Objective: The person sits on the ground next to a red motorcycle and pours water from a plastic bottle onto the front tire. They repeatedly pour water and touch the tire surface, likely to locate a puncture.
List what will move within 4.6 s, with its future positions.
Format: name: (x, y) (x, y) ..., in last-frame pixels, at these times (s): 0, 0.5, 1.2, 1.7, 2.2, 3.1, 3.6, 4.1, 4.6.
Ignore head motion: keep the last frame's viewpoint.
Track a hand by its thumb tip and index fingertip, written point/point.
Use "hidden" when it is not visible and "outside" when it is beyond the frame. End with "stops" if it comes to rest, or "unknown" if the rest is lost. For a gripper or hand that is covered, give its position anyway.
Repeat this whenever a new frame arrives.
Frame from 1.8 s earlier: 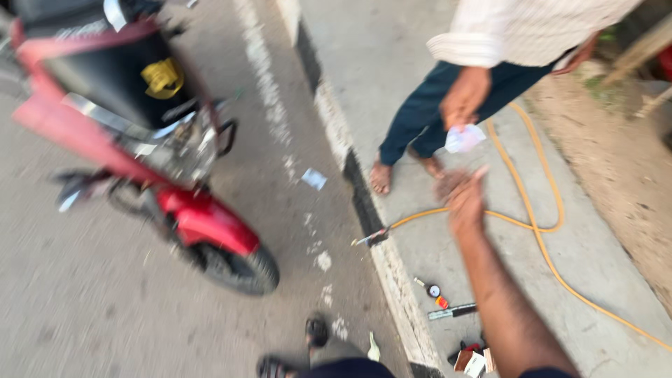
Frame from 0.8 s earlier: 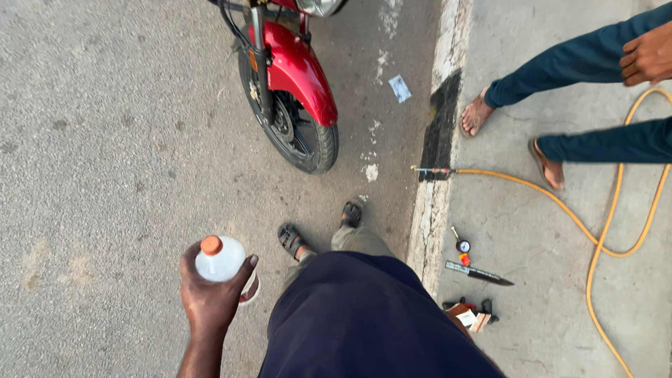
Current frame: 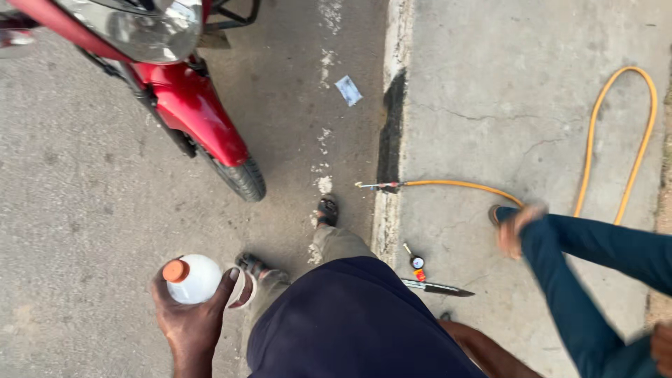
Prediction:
plastic bottle with orange cap and red label: (202, 281) (255, 252) (314, 221) (353, 217) (358, 236) (362, 258) (362, 256) (362, 246) (363, 246)
red and black repair tools with white packet: (450, 312) (450, 312) (450, 312) (450, 312) (450, 312) (486, 223) (491, 209) stops
brown pack of puncture strips: (471, 320) (471, 320) (471, 320) (471, 320) (471, 320) (471, 320) (442, 309) (495, 212) (483, 226)
long knife with taped handle: (437, 288) (437, 288) (437, 288) (437, 288) (437, 288) (487, 210) (488, 202) stops
red and yellow glue tube: (420, 275) (420, 275) (420, 275) (420, 275) (420, 275) (481, 215) (481, 205) stops
round tire pressure gauge: (417, 261) (417, 261) (417, 261) (417, 261) (417, 261) (417, 261) (417, 261) (417, 261) (457, 231)
left hand: (235, 274)/(181, 265) (284, 246)/(227, 229) (336, 231)/(297, 193) (369, 231)/(345, 193) (368, 247)/(356, 215) (365, 258)/(355, 230) (368, 263)/(358, 235) (374, 261)/(364, 233) (375, 258)/(363, 231)
right hand: (428, 341)/(423, 341) (458, 318)/(452, 318) (465, 358)/(459, 358) outside (488, 285)/(488, 307) (493, 226)/(500, 229) (443, 305)/(447, 318) (484, 233)/(486, 233) (454, 235)/(454, 238)

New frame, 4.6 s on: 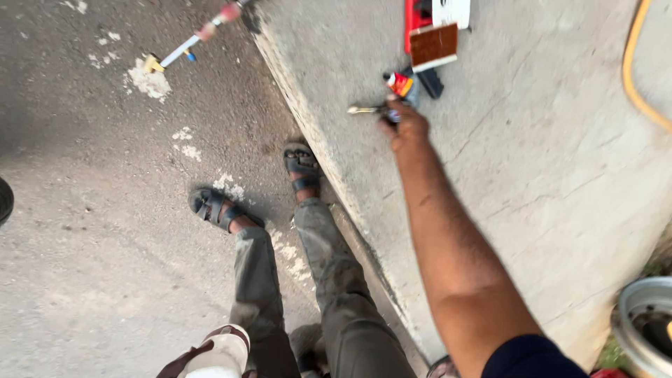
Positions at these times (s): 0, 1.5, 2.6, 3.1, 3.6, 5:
plastic bottle with orange cap and red label: (215, 357) outside outside outside outside outside
motorcycle front wheel: (5, 200) (5, 200) (5, 200) (5, 200) outside hidden
left hand: (258, 342)/(204, 317) outside outside outside outside outside
right hand: (394, 95)/(397, 98) outside outside outside outside unknown

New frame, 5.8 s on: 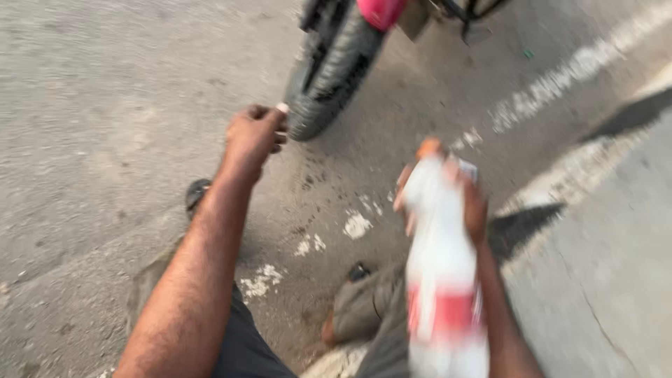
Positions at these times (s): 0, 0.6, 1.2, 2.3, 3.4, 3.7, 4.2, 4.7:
plastic bottle with orange cap and red label: (443, 268) (390, 243) (389, 187) (382, 259) (377, 284) (410, 273) (392, 255) (383, 210)
motorcycle front wheel: (330, 71) (332, 77) (344, 73) (345, 60) (340, 40) (355, 65) stops
left hand: (284, 99)/(283, 111) (292, 117)/(289, 124) (351, 155)/(378, 189) (285, 68)/(296, 87) (328, 84)/(337, 100) (397, 156)/(405, 173) (391, 160)/(393, 151) (368, 112)/(380, 115)
right hand: (459, 155)/(431, 133) (405, 162)/(387, 146) (416, 128)/(418, 98) (406, 226)/(359, 231) (385, 276)/(361, 255) (441, 251)/(372, 243) (425, 242)/(359, 244) (415, 214)/(367, 216)

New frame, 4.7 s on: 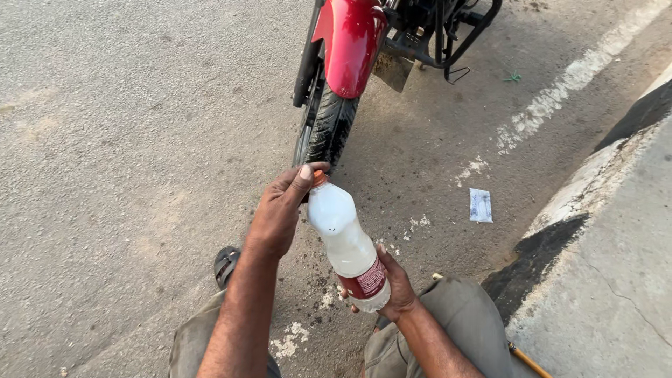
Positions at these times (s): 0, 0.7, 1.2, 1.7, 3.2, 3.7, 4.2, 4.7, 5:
plastic bottle with orange cap and red label: (346, 246) (357, 244) (360, 241) (361, 247) (324, 305) (335, 299) (364, 321) (362, 335) (366, 323)
motorcycle front wheel: (327, 128) (327, 128) (327, 128) (327, 128) (309, 144) (303, 134) (311, 122) stops
left hand: (306, 169)/(325, 167) (333, 164)/(331, 162) (354, 158)/(346, 159) (375, 162)/(375, 177) (287, 179)/(276, 185) (268, 153)/(277, 162) (262, 145)/(279, 155) stops
right hand: (382, 244)/(343, 253) (390, 249)/(359, 248) (387, 254)/(371, 241) (387, 248)/(346, 245) (332, 292)/(312, 287) (347, 278)/(312, 289) (367, 298)/(336, 320) (366, 305)/(340, 327) (373, 301)/(341, 322)

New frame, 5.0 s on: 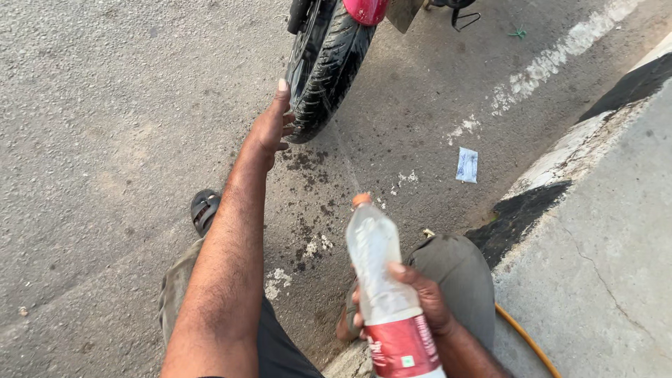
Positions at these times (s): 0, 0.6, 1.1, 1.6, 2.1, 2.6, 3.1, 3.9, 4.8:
plastic bottle with orange cap and red label: (386, 289) (377, 294) (407, 282) (403, 294) (377, 306) (370, 289) (398, 276) (386, 292) (385, 304)
motorcycle front wheel: (327, 71) (322, 68) (324, 71) (327, 73) (320, 96) (320, 104) (327, 94) (330, 70) (330, 69)
left hand: (279, 87)/(285, 105) (285, 101)/(283, 110) (283, 100)/(285, 109) (281, 100)/(284, 109) (281, 94)/(289, 112) (298, 86)/(304, 97) (290, 70)/(298, 79) (293, 97)/(293, 114) (286, 87)/(291, 98)
right hand: (397, 268)/(357, 287) (383, 269)/(349, 287) (422, 253)/(376, 254) (412, 271)/(372, 276) (389, 294)/(355, 307) (384, 288)/(352, 295) (412, 274)/(365, 270) (398, 284)/(356, 287) (398, 291)/(357, 305)

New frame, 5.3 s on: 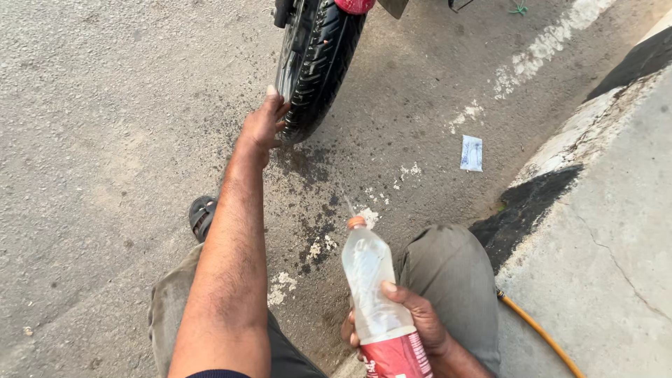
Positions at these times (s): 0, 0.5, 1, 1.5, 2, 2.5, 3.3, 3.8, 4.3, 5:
plastic bottle with orange cap and red label: (379, 305) (377, 301) (378, 292) (380, 293) (377, 296) (378, 302) (389, 298) (394, 293) (387, 299) (374, 304)
motorcycle front wheel: (316, 71) (320, 71) (306, 64) (304, 87) stops
left hand: (269, 91)/(282, 101) (275, 99)/(280, 104) (306, 138)/(269, 116) (305, 114)/(278, 105) (273, 124)/(278, 109) (267, 115)/(278, 109) (262, 114)/(274, 108) (272, 124)/(276, 107) (307, 139)/(269, 114) (269, 100)/(279, 113)
right hand: (391, 280)/(354, 302) (390, 292)/(351, 299) (396, 293)/(349, 288) (399, 277)/(351, 283) (389, 284)/(346, 295) (390, 287)/(349, 308) (399, 285)/(359, 294) (411, 286)/(363, 283) (406, 290)/(354, 286) (385, 281)/(348, 308)

